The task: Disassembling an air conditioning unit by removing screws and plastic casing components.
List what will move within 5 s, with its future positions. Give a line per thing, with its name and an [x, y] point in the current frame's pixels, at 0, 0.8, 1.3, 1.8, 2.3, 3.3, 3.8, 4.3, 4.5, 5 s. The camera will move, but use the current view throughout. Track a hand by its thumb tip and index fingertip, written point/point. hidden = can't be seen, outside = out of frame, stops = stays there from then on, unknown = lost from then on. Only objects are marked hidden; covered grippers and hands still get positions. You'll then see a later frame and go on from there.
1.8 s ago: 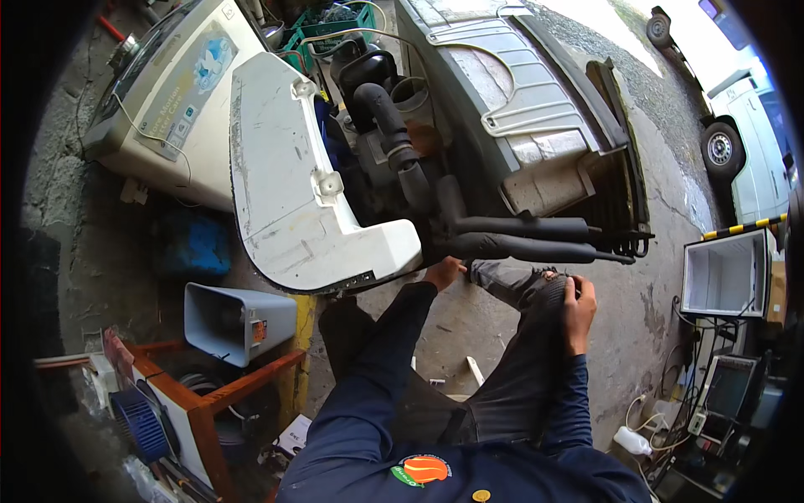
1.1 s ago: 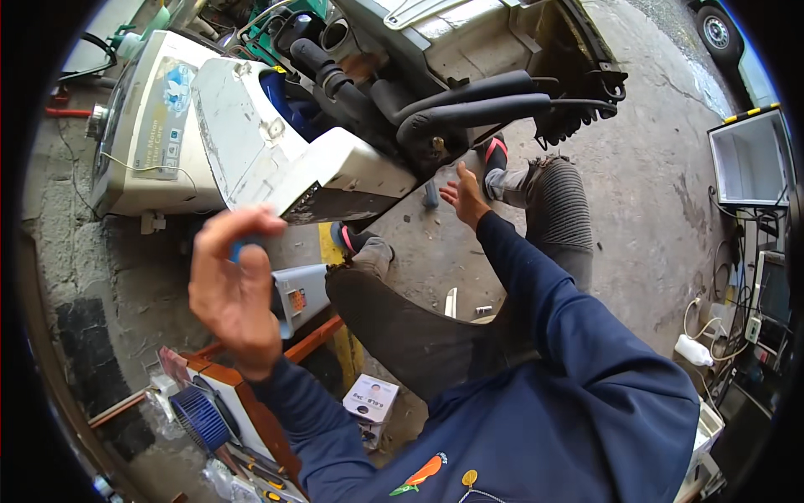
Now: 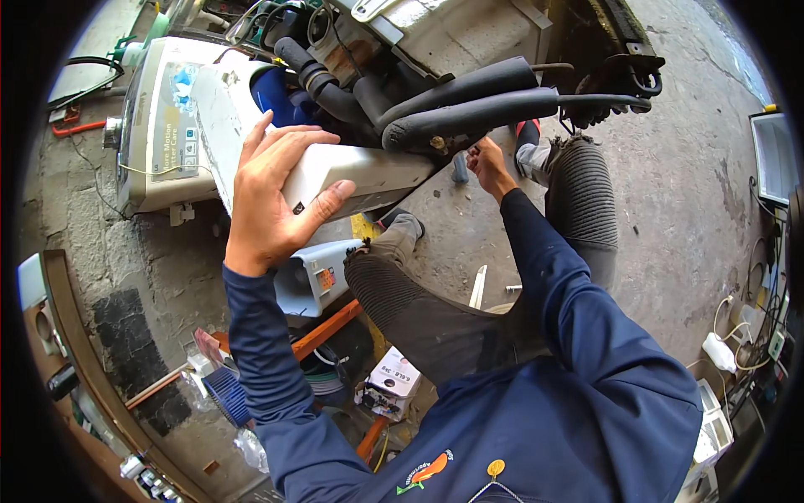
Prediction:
long screwdriver with yellow and black handle: hidden [310, 478] [310, 478] [310, 478] [310, 478] [310, 478] [275, 440] [574, 346] [582, 314] [569, 279]
left hand: [348, 188]/[332, 145] [429, 126]/[386, 104] [373, 197]/[332, 184] [381, 351]/[376, 344] [403, 333]/[391, 322] [339, 477]/[345, 482] [298, 457]/[304, 453] [522, 314]/[497, 313] [486, 216]/[462, 201] [450, 180]/[455, 150]
right hand: [475, 138]/[471, 142] [492, 100]/[497, 106] [503, 154]/[496, 133] [596, 361]/[608, 320] [610, 362]/[619, 356] [585, 273]/[594, 266] [586, 278]/[596, 272] [604, 343]/[594, 323] [594, 340]/[586, 324] [580, 307]/[577, 280]

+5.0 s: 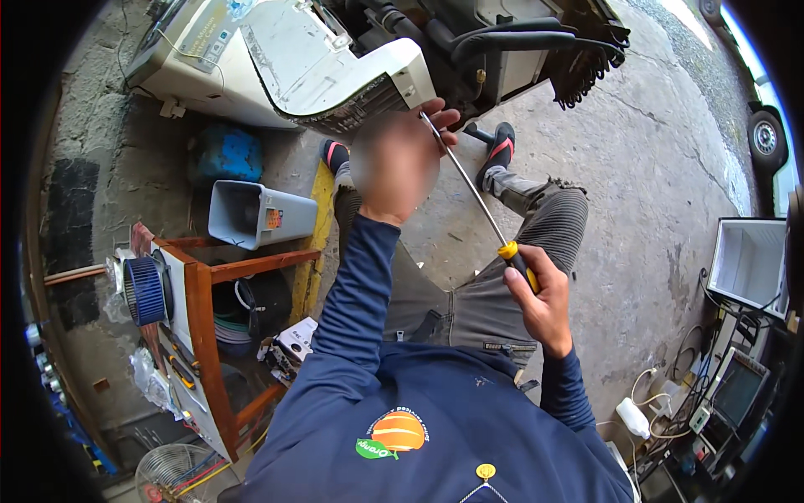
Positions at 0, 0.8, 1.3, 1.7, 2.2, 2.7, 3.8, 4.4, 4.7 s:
long screwdriver with yellow and black handle: [505, 245] [509, 228] [516, 224] [510, 225] [512, 222] [510, 225] stops
left hand: [430, 124]/[442, 106] [418, 103]/[430, 88] [433, 60]/[415, 63] [439, 46]/[404, 52] [475, 117]/[448, 112] [458, 137]/[455, 140] [474, 165]/[476, 167] [467, 175]/[473, 163] [444, 136]/[465, 133]
right hand: [510, 278]/[511, 255] [522, 275]/[527, 239] [535, 260]/[528, 219] [523, 263]/[517, 222] [529, 268]/[530, 221] [530, 270]/[535, 230] [529, 274]/[542, 246] [536, 286]/[552, 235] [526, 299]/[520, 258]

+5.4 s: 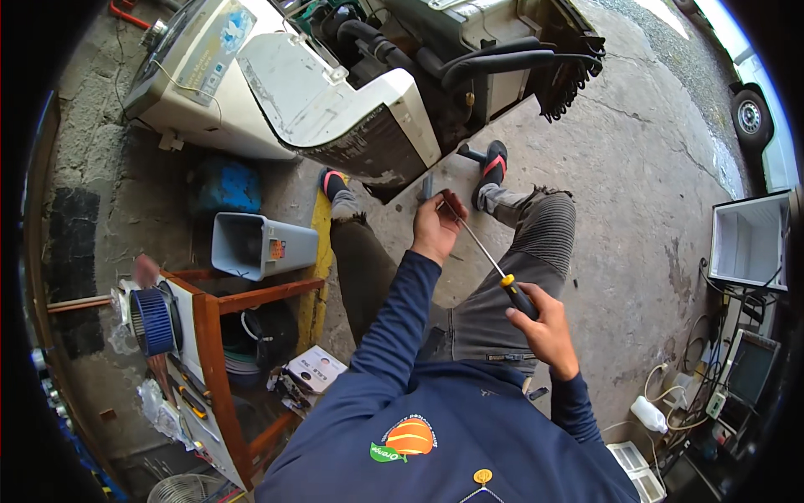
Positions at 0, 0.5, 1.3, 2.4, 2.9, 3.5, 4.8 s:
long screwdriver with yellow and black handle: [502, 275] [497, 249] [486, 239] stops
left hand: [437, 197]/[445, 191] [446, 185]/[454, 179] [436, 175]/[439, 169] [439, 179]/[445, 179] [440, 178]/[446, 176] [436, 174]/[442, 173] [435, 170]/[439, 166]
right hand: [518, 320]/[519, 296] [501, 278]/[505, 263] [487, 252]/[495, 254] [486, 251]/[486, 256] [487, 243]/[493, 249] [485, 242]/[494, 245] [482, 255]/[493, 255]

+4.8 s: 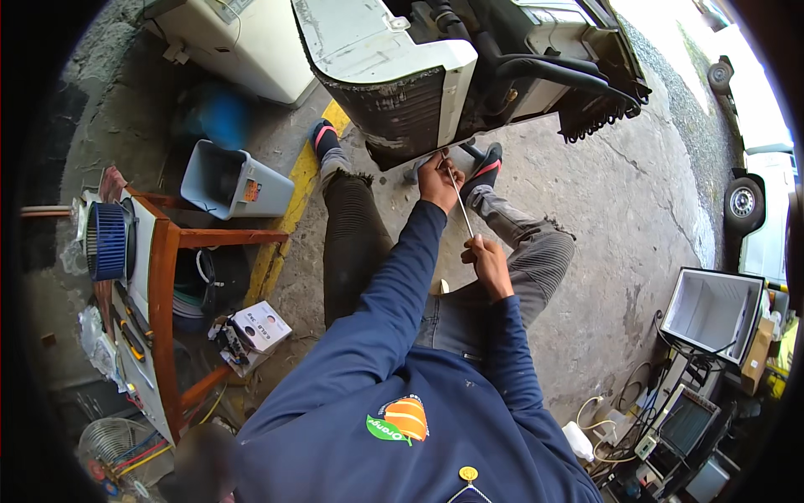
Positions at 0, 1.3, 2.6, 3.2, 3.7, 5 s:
long screwdriver with yellow and black handle: [470, 231] [471, 232] [410, 264] [410, 255] [420, 255] [427, 252]
left hand: [437, 153]/[442, 150] [435, 156]/[439, 155] [247, 300]/[248, 288] [206, 375]/[205, 368] [170, 421]/[174, 425] [163, 420]/[158, 412]
right hand: [462, 248]/[472, 250] [467, 247]/[480, 240] [426, 283]/[435, 268] [427, 275]/[439, 264] [430, 270]/[444, 260] [433, 265]/[445, 256]

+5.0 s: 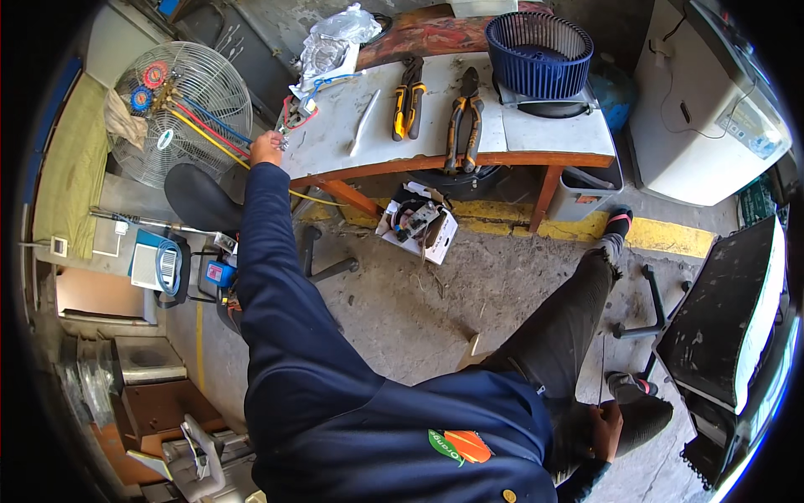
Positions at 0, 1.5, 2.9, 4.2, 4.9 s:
window air conditioner unit: [731, 346] [731, 346] [736, 347] [722, 363] [728, 371]
long screwdriver with yellow and black handle: [599, 400] [590, 474] [726, 392] [658, 495] [610, 490]
left hand: [273, 148]/[280, 139] [662, 320]/[662, 324] [757, 184]/[756, 195] [742, 278]/[738, 284] [726, 389]/[715, 365]
right hand: [593, 411]/[599, 414] [577, 478]/[579, 474] [722, 383]/[735, 389] [661, 499]/[666, 487] [607, 495]/[612, 486]

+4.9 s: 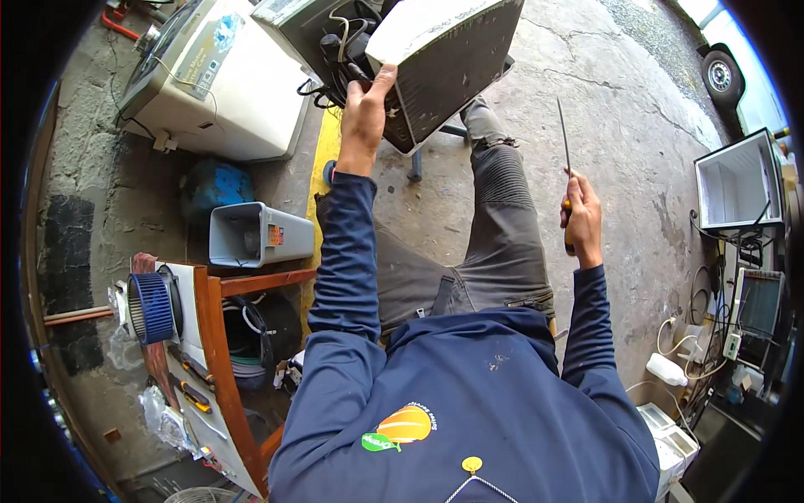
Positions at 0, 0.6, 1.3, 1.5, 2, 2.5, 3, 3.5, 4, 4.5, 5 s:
long screwdriver with yellow and black handle: [568, 176] [573, 232] [513, 216] [506, 195] [515, 184] [516, 185] [519, 184] [518, 187] [523, 184] [516, 182] [514, 183]
left hand: [386, 67]/[383, 84] [445, 57]/[420, 83] [467, 157]/[470, 154] [459, 147]/[460, 141] [457, 149]/[454, 140] [460, 151]/[457, 140] [452, 151]/[452, 144] [440, 155]/[445, 152] [453, 156]/[458, 153] [462, 151]/[461, 145] [456, 145]/[455, 141]
right hand: [574, 181]/[565, 174] [575, 238]/[572, 230] [515, 243]/[509, 209] [526, 221]/[517, 193] [532, 205]/[526, 188] [534, 205]/[528, 187] [525, 205]/[527, 200] [529, 207]/[539, 212] [534, 201]/[541, 200] [529, 200]/[533, 188] [533, 203]/[532, 190]

